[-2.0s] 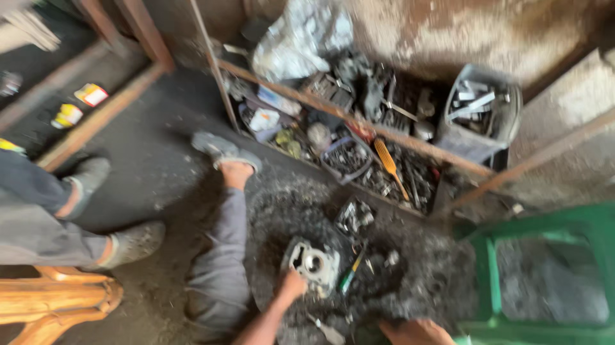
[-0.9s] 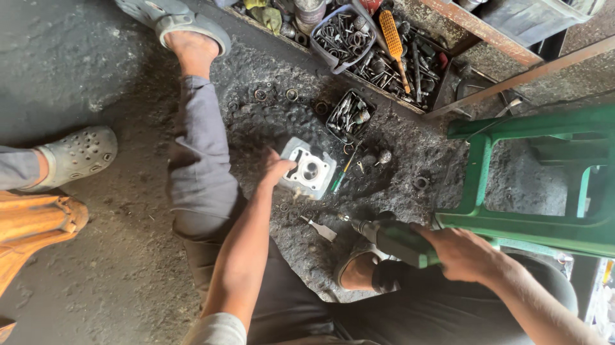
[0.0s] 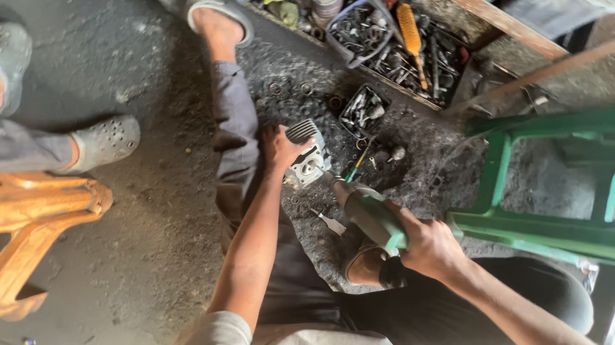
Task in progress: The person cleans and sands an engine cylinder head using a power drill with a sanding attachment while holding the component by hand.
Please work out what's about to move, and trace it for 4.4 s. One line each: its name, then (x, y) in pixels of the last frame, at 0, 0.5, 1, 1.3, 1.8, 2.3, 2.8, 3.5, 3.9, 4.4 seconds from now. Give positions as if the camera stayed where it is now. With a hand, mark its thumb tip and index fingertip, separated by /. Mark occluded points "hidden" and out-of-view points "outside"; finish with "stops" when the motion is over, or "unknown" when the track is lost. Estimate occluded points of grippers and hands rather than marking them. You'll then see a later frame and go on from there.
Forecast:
green power drill with sanding attachment: (377, 219) (399, 165) (392, 166) (357, 224) (359, 227) (364, 224) (359, 217) (386, 175) (404, 154) (374, 191)
left hand: (314, 141)/(286, 128) (304, 149)/(290, 142) (310, 149)/(293, 138) (312, 150)/(284, 141) (321, 177)/(306, 188) (340, 182)/(336, 183) (298, 144)/(275, 139) (313, 144)/(289, 138) (312, 145)/(287, 130) (304, 153)/(288, 128)
right hand: (404, 245)/(391, 194) (408, 196)/(422, 167) (412, 192)/(410, 162) (388, 245)/(367, 213) (376, 251)/(357, 221) (380, 252)/(355, 236) (389, 229)/(355, 202) (403, 207)/(404, 173) (419, 180)/(430, 163) (407, 213)/(388, 170)

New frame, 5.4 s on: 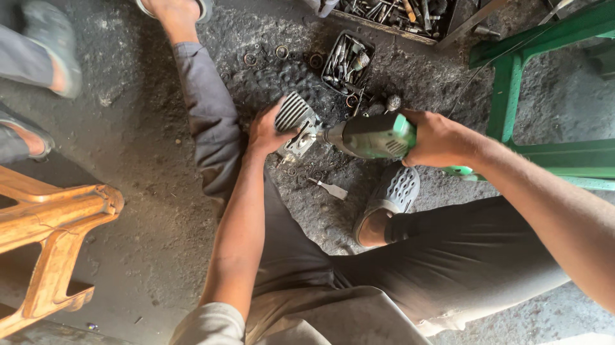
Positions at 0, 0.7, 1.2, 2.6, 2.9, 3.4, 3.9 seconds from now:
green power drill with sanding attachment: (379, 137) (385, 171) (383, 139) (366, 129) (386, 107) (384, 107) (355, 147)
left hand: (297, 132)/(281, 95) (296, 119)/(278, 107) (293, 113)/(264, 105) (288, 112)/(261, 104) stops
right hand: (409, 163)/(393, 129) (413, 203)/(398, 151) (403, 173)/(403, 137) (405, 150)/(381, 118) (405, 134)/(408, 118) (403, 130)/(401, 116) (389, 163)/(369, 128)

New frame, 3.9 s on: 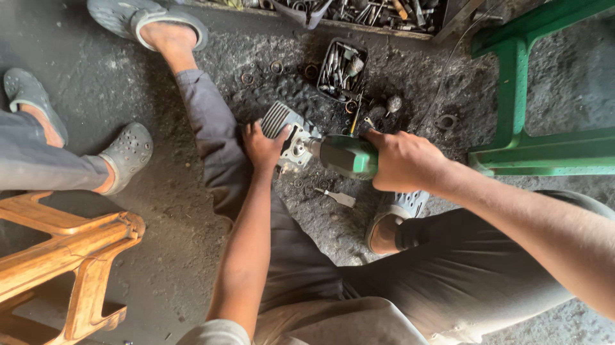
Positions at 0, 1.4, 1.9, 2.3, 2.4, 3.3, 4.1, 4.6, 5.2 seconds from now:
silver finned engine cylinder head: (289, 137) (293, 141) (280, 137) (277, 139) (277, 139) (279, 144) (285, 140) stops
green power drill with sanding attachment: (350, 157) (352, 121) (355, 135) (354, 111) (358, 109) (338, 149) (348, 188) (344, 189) (350, 186)
left hand: (288, 129)/(262, 123) (298, 132)/(266, 125) (273, 121)/(258, 121) (262, 117)/(252, 117) (262, 116)/(252, 116) (263, 114)/(251, 116) (261, 106)/(247, 108) (259, 102)/(244, 101) (261, 103)/(250, 106)
right hand: (384, 170)/(362, 137) (389, 144)/(380, 115) (386, 161)/(367, 123) (380, 139)/(382, 123) (381, 136)/(383, 123) (375, 164)/(369, 135) (372, 199)/(353, 180) (363, 198)/(344, 181) (377, 187)/(347, 175)

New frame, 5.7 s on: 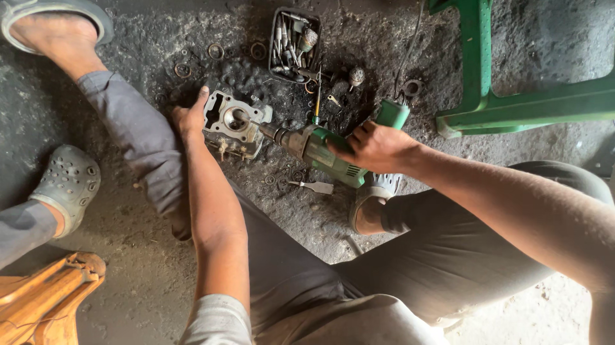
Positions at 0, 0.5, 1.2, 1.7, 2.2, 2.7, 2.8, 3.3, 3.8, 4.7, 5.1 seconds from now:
silver finned engine cylinder head: (234, 125) (237, 131) (238, 126) (243, 125) (242, 124) (245, 122) (246, 123) (260, 112) (270, 108) (274, 102) (267, 140)
green power drill with sanding attachment: (335, 156) (344, 139) (330, 147) (321, 167) (304, 174) (294, 186) (292, 185) (296, 164) (351, 88) (332, 156) (345, 141)
left hand: (204, 89)/(191, 100) (209, 96)/(195, 105) (206, 91)/(191, 114) (207, 94)/(196, 113) (205, 97)/(207, 122) (206, 96)/(208, 119) (207, 97)/(209, 121) (239, 90)/(217, 99) (273, 93)/(233, 89) (275, 120)/(238, 96) (264, 149)/(241, 132)
right hand: (358, 151)/(327, 142) (378, 131)/(328, 123) (356, 137)/(318, 130) (353, 161)/(319, 149) (335, 181)/(312, 150) (330, 201)/(303, 161) (331, 205)/(304, 160) (340, 186)/(331, 154) (377, 114)/(374, 106) (366, 167)/(330, 133) (375, 154)/(355, 126)

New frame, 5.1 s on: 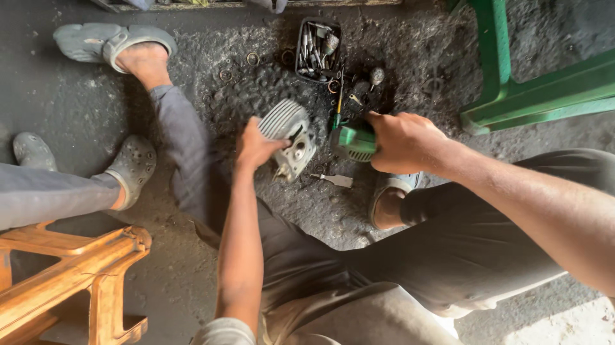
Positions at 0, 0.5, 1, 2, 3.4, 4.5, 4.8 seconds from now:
silver finned engine cylinder head: (288, 140) (261, 149) (259, 148) (262, 151) (284, 137) (291, 139) (291, 138)
green power drill with sanding attachment: (357, 141) (329, 158) (332, 187) (319, 187) (366, 170) (330, 216) (325, 215)
left hand: (284, 148)/(265, 131) (237, 117)/(211, 123) (234, 120)/(218, 124) (234, 116)/(216, 121) (287, 120)/(274, 106) (255, 128)/(257, 136) (256, 119)/(256, 121)
right hand: (384, 154)/(367, 127) (367, 183)/(336, 124) (359, 190)/(322, 190) (350, 184)/(317, 171) (387, 196)/(376, 155) (356, 228)/(328, 202) (361, 228)/(326, 196)

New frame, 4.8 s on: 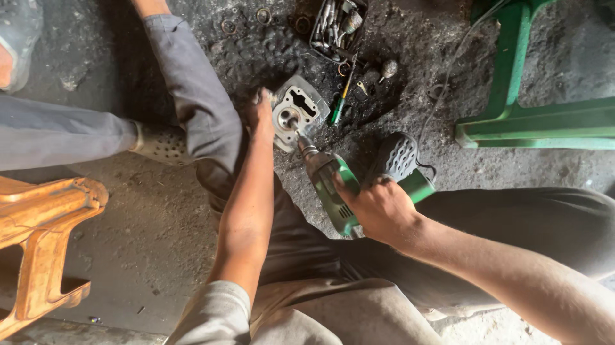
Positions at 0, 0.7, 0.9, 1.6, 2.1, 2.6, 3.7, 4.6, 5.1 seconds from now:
silver finned engine cylinder head: (295, 113) (297, 102) (298, 100) (296, 100) (300, 99) (293, 90) (292, 89) (287, 87) (286, 86)
green power drill with sanding attachment: (336, 192) (345, 123) (354, 138) (342, 115) (338, 179) (368, 154) (358, 143) (391, 150) (353, 165)
left hand: (263, 87)/(260, 89) (269, 103)/(264, 105) (266, 104)/(264, 106) (262, 101)/(262, 107) (264, 96)/(262, 109) (275, 78)/(274, 85) (297, 79)/(287, 82) (290, 76)/(276, 80) (283, 74)/(269, 80)
right hand: (370, 209)/(340, 173) (387, 140)/(363, 110) (396, 157)/(367, 114) (381, 127)/(354, 102) (362, 206)/(340, 159) (390, 194)/(390, 136) (381, 169)/(372, 128) (414, 180)/(412, 126) (392, 183)/(369, 138)

